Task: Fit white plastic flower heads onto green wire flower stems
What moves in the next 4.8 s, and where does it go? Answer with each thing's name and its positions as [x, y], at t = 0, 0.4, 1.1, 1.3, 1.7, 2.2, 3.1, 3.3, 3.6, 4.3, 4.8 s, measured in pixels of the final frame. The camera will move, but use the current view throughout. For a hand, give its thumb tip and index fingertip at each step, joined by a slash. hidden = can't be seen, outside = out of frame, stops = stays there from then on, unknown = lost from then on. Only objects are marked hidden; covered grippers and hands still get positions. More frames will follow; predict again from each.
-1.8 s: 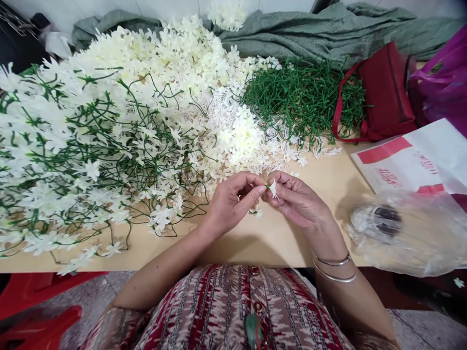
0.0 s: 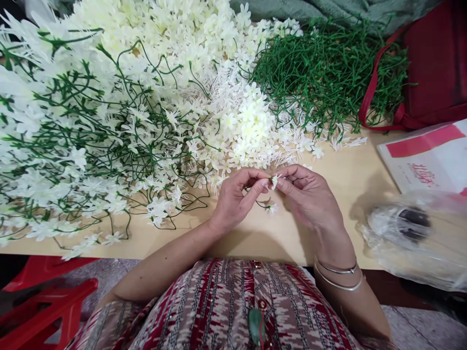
white plastic flower head: hidden hidden hidden hidden [257, 173] [268, 173] [262, 169] [261, 172] [260, 173] [263, 166] [272, 175]
left hand: [269, 182]/[269, 182] [268, 183]/[267, 186] [238, 156]/[266, 170] [234, 152]/[253, 166] [255, 170]/[255, 170] [264, 179]/[266, 177] [257, 175]/[255, 174] [258, 178]/[259, 175] [258, 177]/[259, 173] [262, 170]/[256, 165] [269, 177]/[271, 176]
right hand: [271, 181]/[276, 179] [268, 183]/[274, 183] [311, 159]/[315, 161] [293, 166]/[295, 169] [265, 172]/[258, 171] [272, 175]/[271, 171] [331, 155]/[326, 154] [323, 155]/[318, 157] [295, 157]/[293, 162] [282, 164]/[285, 160] [276, 172]/[271, 172]

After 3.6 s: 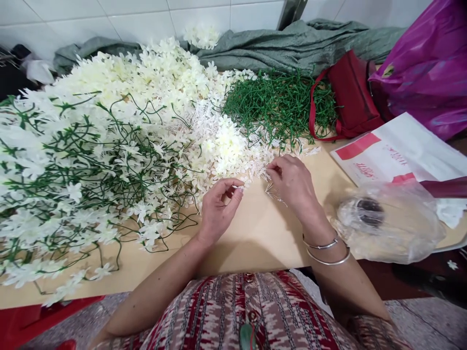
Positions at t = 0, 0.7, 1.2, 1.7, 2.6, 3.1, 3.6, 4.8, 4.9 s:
white plastic flower head: [241, 187] [243, 181] [251, 187] [246, 183] [245, 184] [249, 180] [251, 177] [280, 161] [279, 163]
left hand: [239, 190]/[241, 187] [242, 184]/[237, 180] [248, 189]/[249, 188] [245, 186]/[245, 185] [245, 186]/[247, 178] [248, 191]/[250, 181] [238, 182]/[229, 173] [252, 154]/[249, 149] [247, 145]/[247, 145]
right hand: [270, 169]/[269, 174] [258, 177]/[260, 174] [254, 184]/[250, 185] [264, 173]/[263, 170] [251, 183]/[245, 184] [249, 181]/[252, 175] [257, 179]/[258, 180] [278, 163]/[283, 164] [277, 163]/[281, 165]

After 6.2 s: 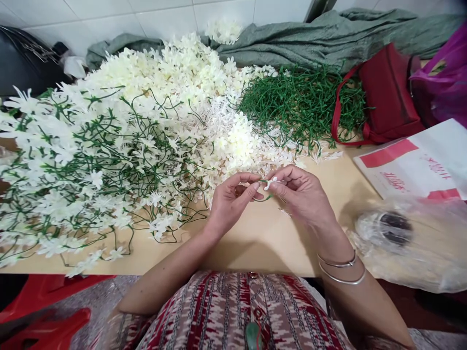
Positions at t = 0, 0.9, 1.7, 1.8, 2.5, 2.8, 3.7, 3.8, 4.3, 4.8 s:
white plastic flower head: [270, 183] [266, 187] [262, 187] [263, 188] [261, 188] [264, 188] [272, 223] stops
green wire flower stem: [259, 193] [257, 202] [255, 203] [256, 203] [254, 202] [256, 204] [254, 223] stops
left hand: [264, 184]/[259, 182] [265, 191]/[263, 191] [263, 188]/[260, 193] [263, 188]/[261, 191] [260, 187]/[259, 193] [261, 188]/[260, 191] [256, 184]/[258, 181] [257, 184]/[258, 184] [265, 187]/[267, 183] [263, 188]/[269, 182]
right hand: [267, 185]/[272, 184] [265, 188]/[270, 187] [260, 188]/[267, 188] [261, 187]/[267, 185] [259, 187]/[267, 188] [262, 186]/[267, 182] [289, 180]/[289, 183] [287, 180]/[287, 183] [267, 186]/[269, 189] [267, 185]/[269, 180]

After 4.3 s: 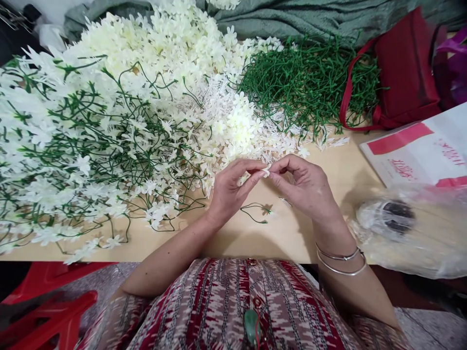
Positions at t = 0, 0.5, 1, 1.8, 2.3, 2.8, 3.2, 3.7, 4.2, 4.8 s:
white plastic flower head: [271, 212] [271, 212] [270, 205] [267, 194] [265, 209] [265, 209] [266, 210] [266, 208] stops
green wire flower stem: [252, 212] [252, 212] [252, 212] [251, 193] [250, 200] stops
white plastic flower head: [266, 171] [265, 174] [292, 155] [273, 177] [264, 183] [265, 182] [262, 182] [262, 183] [258, 184] [257, 182]
left hand: [266, 175]/[267, 171] [263, 176]/[269, 169] [273, 203]/[268, 200] [251, 184]/[258, 188] [253, 186]/[258, 191] [251, 185]/[258, 190] [253, 187]/[258, 191] [253, 187]/[257, 191] [254, 188]/[254, 195] [253, 188]/[253, 197]
right hand: [267, 174]/[270, 177] [267, 173]/[269, 168] [291, 156]/[299, 160] [268, 176]/[272, 174] [260, 183]/[263, 185] [260, 182]/[263, 182] [258, 183]/[262, 183] [257, 184]/[260, 183] [256, 185]/[259, 185] [252, 184]/[259, 181]

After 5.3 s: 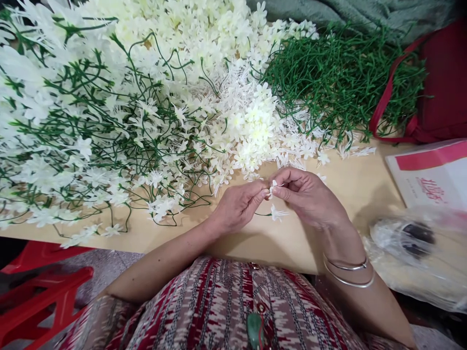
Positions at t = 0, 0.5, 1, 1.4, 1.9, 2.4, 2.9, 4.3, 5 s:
left hand: [270, 193]/[263, 205] [267, 190]/[265, 202] [270, 191]/[264, 205] [272, 192]/[265, 205] [270, 185]/[263, 199] [238, 164]/[271, 186] [262, 194]/[282, 202] [271, 190]/[273, 181] [271, 187]/[269, 186]
right hand: [266, 192]/[274, 190] [272, 192]/[273, 187] [271, 192]/[273, 188] [272, 189]/[275, 190] [272, 187]/[271, 185] [321, 155]/[326, 155] [308, 125]/[307, 127] [318, 158]/[315, 160] [294, 165]/[295, 154]

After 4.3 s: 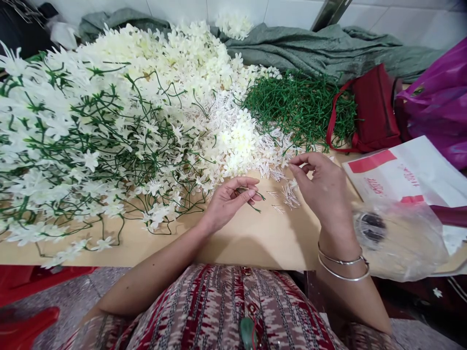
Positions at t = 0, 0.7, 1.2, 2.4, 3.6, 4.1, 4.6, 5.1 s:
green wire flower stem: [253, 197] [253, 195] [253, 189] [252, 188] [252, 193] [254, 194] [259, 205] [281, 217]
small white plastic stamen: hidden [274, 172] [268, 172] [263, 178] [255, 185] [256, 184] [277, 169] [292, 157]
left hand: [257, 192]/[258, 186] [257, 191]/[255, 190] [251, 182]/[251, 183] [250, 182]/[251, 182] [254, 185]/[251, 192] [256, 187]/[254, 190] [262, 198]/[262, 200] [270, 163]/[269, 169]
right hand: [291, 165]/[289, 167] [274, 171]/[274, 163] [266, 177]/[268, 172] [264, 178]/[271, 179] [255, 187]/[262, 189] [256, 186]/[265, 185] [280, 165]/[290, 161] [296, 159]/[301, 158]

